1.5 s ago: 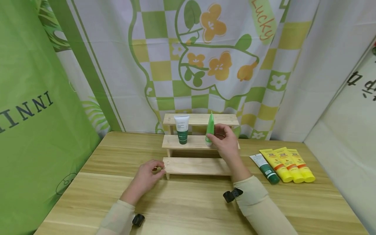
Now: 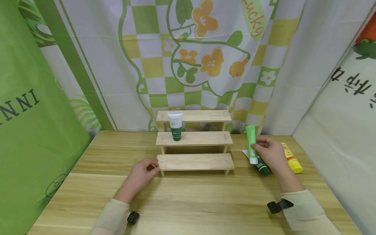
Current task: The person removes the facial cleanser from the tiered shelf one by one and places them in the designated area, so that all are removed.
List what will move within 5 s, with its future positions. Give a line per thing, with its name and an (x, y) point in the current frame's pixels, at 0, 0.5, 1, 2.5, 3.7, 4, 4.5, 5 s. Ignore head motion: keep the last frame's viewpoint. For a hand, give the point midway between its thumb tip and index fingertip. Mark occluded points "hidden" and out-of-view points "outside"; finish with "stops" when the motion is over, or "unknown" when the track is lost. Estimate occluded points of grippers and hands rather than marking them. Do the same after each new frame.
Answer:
light green tube with white cap: (251, 144) (246, 161) stops
white and dark green cleanser tube: (176, 126) (176, 126) (176, 126) (177, 125) (180, 127) (194, 124) (236, 119) (250, 132)
right hand: (254, 141) (247, 156) (246, 157) (183, 121) (185, 124) (199, 123) (240, 118) (252, 127)

